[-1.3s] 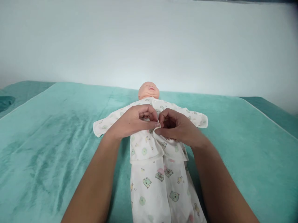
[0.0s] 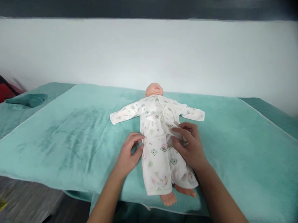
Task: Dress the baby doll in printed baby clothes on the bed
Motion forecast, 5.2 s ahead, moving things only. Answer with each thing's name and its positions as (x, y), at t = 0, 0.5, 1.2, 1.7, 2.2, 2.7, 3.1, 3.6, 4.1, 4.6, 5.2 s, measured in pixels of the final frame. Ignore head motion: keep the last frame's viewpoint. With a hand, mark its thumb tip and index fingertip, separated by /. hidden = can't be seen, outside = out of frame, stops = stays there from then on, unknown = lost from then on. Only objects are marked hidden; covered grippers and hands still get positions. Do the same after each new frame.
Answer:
left hand: (143, 145)/(146, 140) (141, 147)/(144, 146) (132, 141)/(136, 137) (113, 118)/(113, 109) (105, 120)/(108, 118) (114, 117)/(116, 110) (116, 116)/(117, 111) (110, 115)/(109, 112) (110, 115)/(107, 110) (106, 116)/(107, 111) (119, 121)/(114, 113)
right hand: (174, 139)/(172, 132) (188, 137)/(185, 136) (165, 139)/(160, 140) (188, 119)/(190, 112) (200, 113)/(197, 110) (202, 115)/(199, 107) (199, 114)/(196, 111) unknown

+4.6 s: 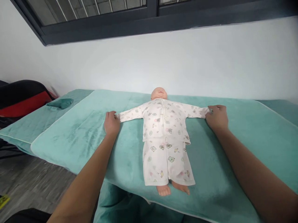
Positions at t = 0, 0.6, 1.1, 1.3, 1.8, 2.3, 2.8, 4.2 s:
white printed baby pants: (167, 162) (167, 162) (167, 162) (165, 158) (166, 160) (166, 156) (168, 155) (168, 167)
left hand: (116, 116)/(117, 113) (126, 121)/(122, 114) (151, 191)/(146, 174) (162, 190)/(154, 170) (154, 187)/(150, 175) (170, 197)/(171, 183) (186, 188)/(185, 186) (151, 149)/(148, 139)
right hand: (208, 112)/(207, 107) (191, 119)/(193, 110) (175, 199)/(165, 187) (169, 188)/(160, 176) (174, 199)/(168, 195) (194, 186)/(192, 175) (199, 200)/(197, 203) (201, 145)/(199, 150)

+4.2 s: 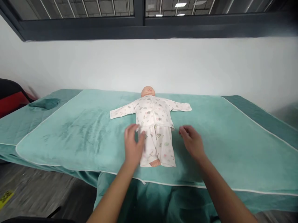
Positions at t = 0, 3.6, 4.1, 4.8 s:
white baby clothes with teal prints: hidden (165, 137) (203, 135) (208, 134)
left hand: (143, 133)/(140, 127) (151, 145)/(140, 128) (138, 111)/(141, 108) (145, 96)/(152, 92)
right hand: (180, 128)/(180, 133) (178, 134)/(170, 126) (212, 121)/(216, 117) (153, 93)/(154, 96)

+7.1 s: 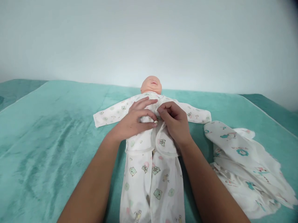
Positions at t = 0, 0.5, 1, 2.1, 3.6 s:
white printed baby shirt: (156, 128) (166, 130) (170, 129) (120, 124) (184, 130)
baby doll: (153, 138) (153, 138) (153, 138) (151, 128) (151, 125)
left hand: (156, 124)/(157, 124) (123, 101)/(122, 102) (101, 103)/(99, 96) (112, 103)/(117, 105) (133, 100)/(136, 96)
right hand: (160, 110)/(160, 113) (168, 105)/(170, 106) (170, 108)/(172, 108) (129, 109)/(129, 106) (184, 109)/(179, 104)

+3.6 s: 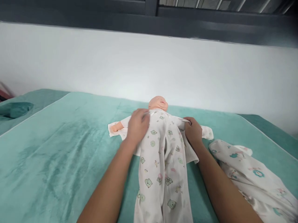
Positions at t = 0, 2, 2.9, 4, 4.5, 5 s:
white printed baby pants: (162, 170) (158, 175) (160, 186) (161, 197) (161, 200) (163, 195)
left hand: (147, 114)/(149, 111) (146, 134)/(139, 120) (142, 148)/(139, 152) (147, 204)/(141, 177) outside/(145, 187) outside/(155, 197)
right hand: (188, 124)/(184, 119) (165, 126)/(167, 127) (169, 158)/(174, 158) (177, 188)/(175, 185) outside/(178, 189) outside/(178, 194)

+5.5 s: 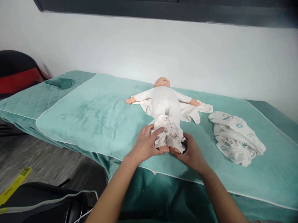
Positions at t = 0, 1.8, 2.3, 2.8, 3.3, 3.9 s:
white printed baby pants: (168, 133) (174, 210) (165, 190) (166, 181) (174, 194) (197, 203)
left hand: (167, 153)/(164, 128) (163, 201)/(148, 199) (143, 159)/(129, 160) (138, 155)/(125, 158) (142, 166)/(139, 165) (181, 157)/(164, 141)

